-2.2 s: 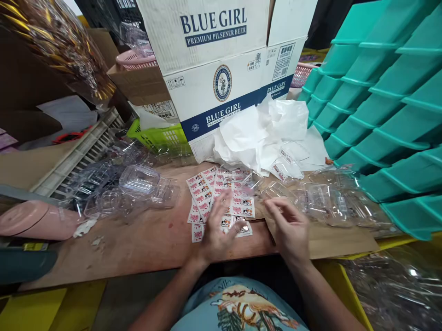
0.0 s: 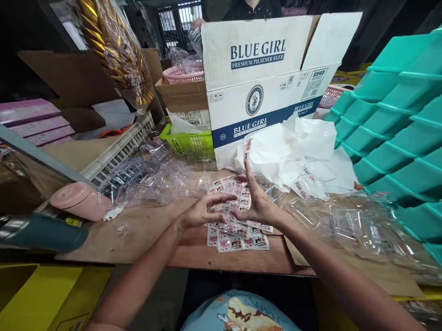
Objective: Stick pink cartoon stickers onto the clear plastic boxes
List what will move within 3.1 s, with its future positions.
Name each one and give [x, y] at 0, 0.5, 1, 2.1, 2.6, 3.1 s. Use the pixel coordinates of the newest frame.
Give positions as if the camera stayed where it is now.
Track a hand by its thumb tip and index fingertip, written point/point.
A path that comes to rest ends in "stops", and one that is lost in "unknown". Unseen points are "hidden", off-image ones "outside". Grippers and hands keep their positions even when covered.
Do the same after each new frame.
clear plastic box: [224, 200] [230, 208] [238, 211] [240, 209] [268, 212] hidden
pink cartoon sticker: [247, 147] [247, 192] [242, 211] [242, 209] [267, 215] hidden
left hand: [229, 213]/[235, 199] [232, 210]/[235, 200] [246, 219]/[246, 213] [243, 213]/[245, 210] [267, 213]/[271, 213] [272, 199]/[277, 190]
right hand: [233, 210]/[248, 161] [270, 225]/[255, 195] [279, 240]/[258, 216] [266, 231]/[253, 212] [272, 224]/[281, 193] [352, 177]/[357, 154]

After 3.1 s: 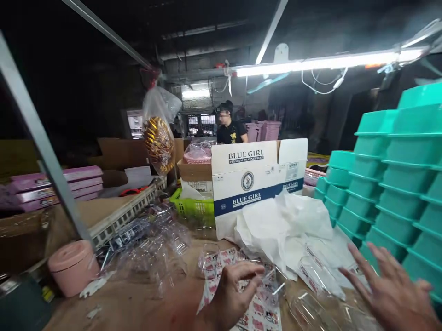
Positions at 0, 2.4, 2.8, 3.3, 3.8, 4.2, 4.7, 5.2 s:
pink plastic basket: [198, 157] [192, 199] [181, 180] [183, 155] [193, 150] [195, 154] stops
bunch of clear plastic boxes: [198, 149] [164, 222] [143, 239] [129, 264] [146, 259] stops
left hand: [265, 286]/[270, 274] [163, 267]/[115, 254] [148, 262]/[94, 256] [127, 284]/[70, 293] [123, 284]/[78, 284] [125, 298]/[95, 281] [192, 292]/[184, 259] [200, 260]/[210, 247]
right hand: [343, 266]/[339, 240] [161, 187]/[165, 177] [140, 194]/[130, 181] [168, 153]/[162, 137] [183, 158]/[187, 151] [216, 261]/[212, 255] [244, 258]/[241, 254] [274, 298]/[260, 270]

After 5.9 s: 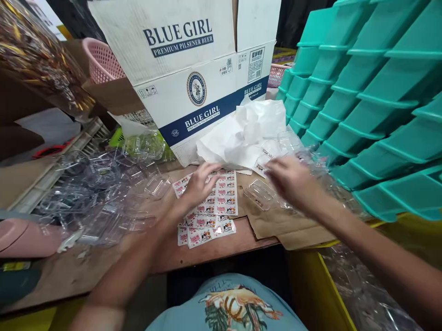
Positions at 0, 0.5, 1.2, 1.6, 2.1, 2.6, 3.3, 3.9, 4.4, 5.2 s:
pink cartoon sticker sheet: [220, 194] [212, 200] [203, 214] [208, 214] [208, 222] [202, 226] stops
pink cartoon sticker: hidden hidden hidden hidden [188, 186] [193, 186] [196, 155] [190, 203] stops
left hand: [225, 176]/[230, 167] [196, 200]/[197, 196] [183, 198]/[185, 198] [185, 199]/[191, 197] [179, 178]/[201, 186] [197, 195]/[205, 182] [181, 191]/[189, 191] [193, 208]/[193, 200] [195, 207]/[195, 199] [184, 198]/[192, 199]
right hand: [263, 175]/[257, 169] [211, 217]/[209, 210] [187, 194]/[188, 194] [183, 195]/[188, 204] [194, 191]/[191, 189] [199, 189]/[200, 191] [187, 203]/[199, 165] [210, 219]/[203, 199] [208, 216]/[202, 200] [198, 213]/[201, 203]

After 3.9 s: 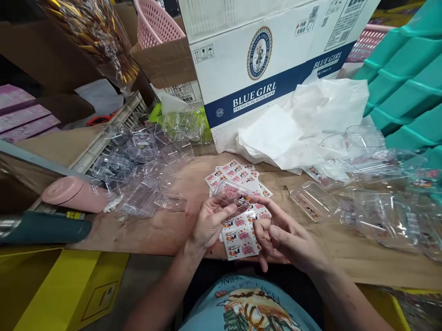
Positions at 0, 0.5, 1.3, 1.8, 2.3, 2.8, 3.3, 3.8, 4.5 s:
pink cartoon sticker sheet: [242, 228] [242, 228] [242, 228] [242, 228] [247, 222] [250, 223] [236, 219] [231, 216] [246, 216]
clear plastic box: [232, 198] [233, 196] [234, 195] [234, 198] [376, 143] hidden hidden hidden hidden
left hand: [239, 206]/[238, 196] [239, 205]/[239, 194] [227, 191]/[235, 194] [236, 194]/[241, 194] [238, 225]/[240, 207] [235, 205]/[232, 189] [235, 185]/[233, 177] [235, 187]/[237, 188] [224, 215]/[236, 205]
right hand: [267, 227]/[250, 197] [259, 220]/[245, 197] [248, 214]/[243, 199] [241, 218]/[248, 186] [337, 148]/[356, 129] [243, 195]/[236, 185] [239, 181]/[242, 190] [240, 186]/[239, 191] [244, 185]/[237, 193]

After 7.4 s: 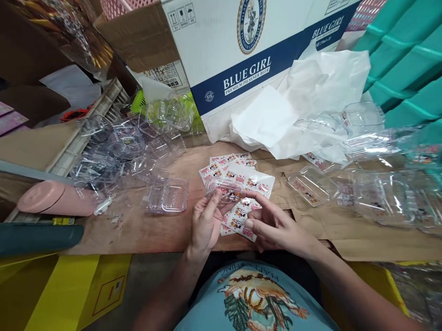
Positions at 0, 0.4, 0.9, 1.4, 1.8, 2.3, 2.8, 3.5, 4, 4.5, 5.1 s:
pink cartoon sticker sheet: [245, 202] [245, 202] [244, 201] [247, 209] [242, 217] [247, 210] [243, 193] [247, 196] stops
clear plastic box: [225, 195] [233, 197] [414, 118] hidden hidden hidden hidden hidden hidden hidden hidden
pink cartoon sticker: hidden hidden hidden hidden hidden [242, 172] [260, 151] [236, 159] [239, 168] [241, 181] [240, 140]
left hand: [223, 192]/[224, 193] [235, 197]/[235, 193] [236, 184]/[233, 174] [238, 190]/[232, 189] [234, 182]/[235, 179] [238, 184]/[240, 178] [232, 178]/[229, 173] [211, 174]/[246, 163] unknown
right hand: [245, 224]/[238, 194] [243, 217]/[251, 178] [342, 137]/[365, 106] [241, 180]/[239, 161] [244, 171]/[240, 166] [246, 170]/[246, 172] [273, 148]/[264, 150] [252, 181]/[244, 176] [246, 182]/[241, 181] [254, 181]/[254, 166] [226, 205]/[241, 159]

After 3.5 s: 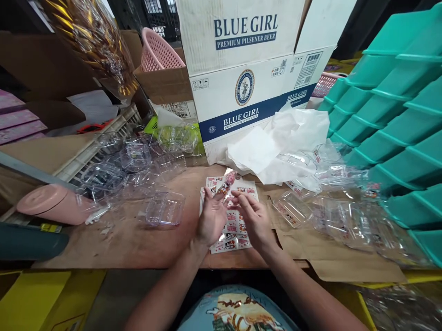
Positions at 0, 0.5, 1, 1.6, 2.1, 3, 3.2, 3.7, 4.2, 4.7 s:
clear plastic box: [164, 210] [164, 210] [164, 210] [164, 203] [198, 199] [211, 205] [218, 209] stops
pink cartoon sticker: [229, 179] [230, 186] [231, 197] [232, 165] [213, 157] [223, 195] [224, 212] stops
right hand: [240, 198]/[234, 194] [235, 198]/[232, 198] [242, 198]/[242, 187] [218, 217]/[232, 179] [194, 211]/[214, 168] [262, 240]/[235, 201] [266, 253]/[236, 219] [258, 244]/[235, 218] [253, 239]/[233, 215] [247, 234]/[230, 214]

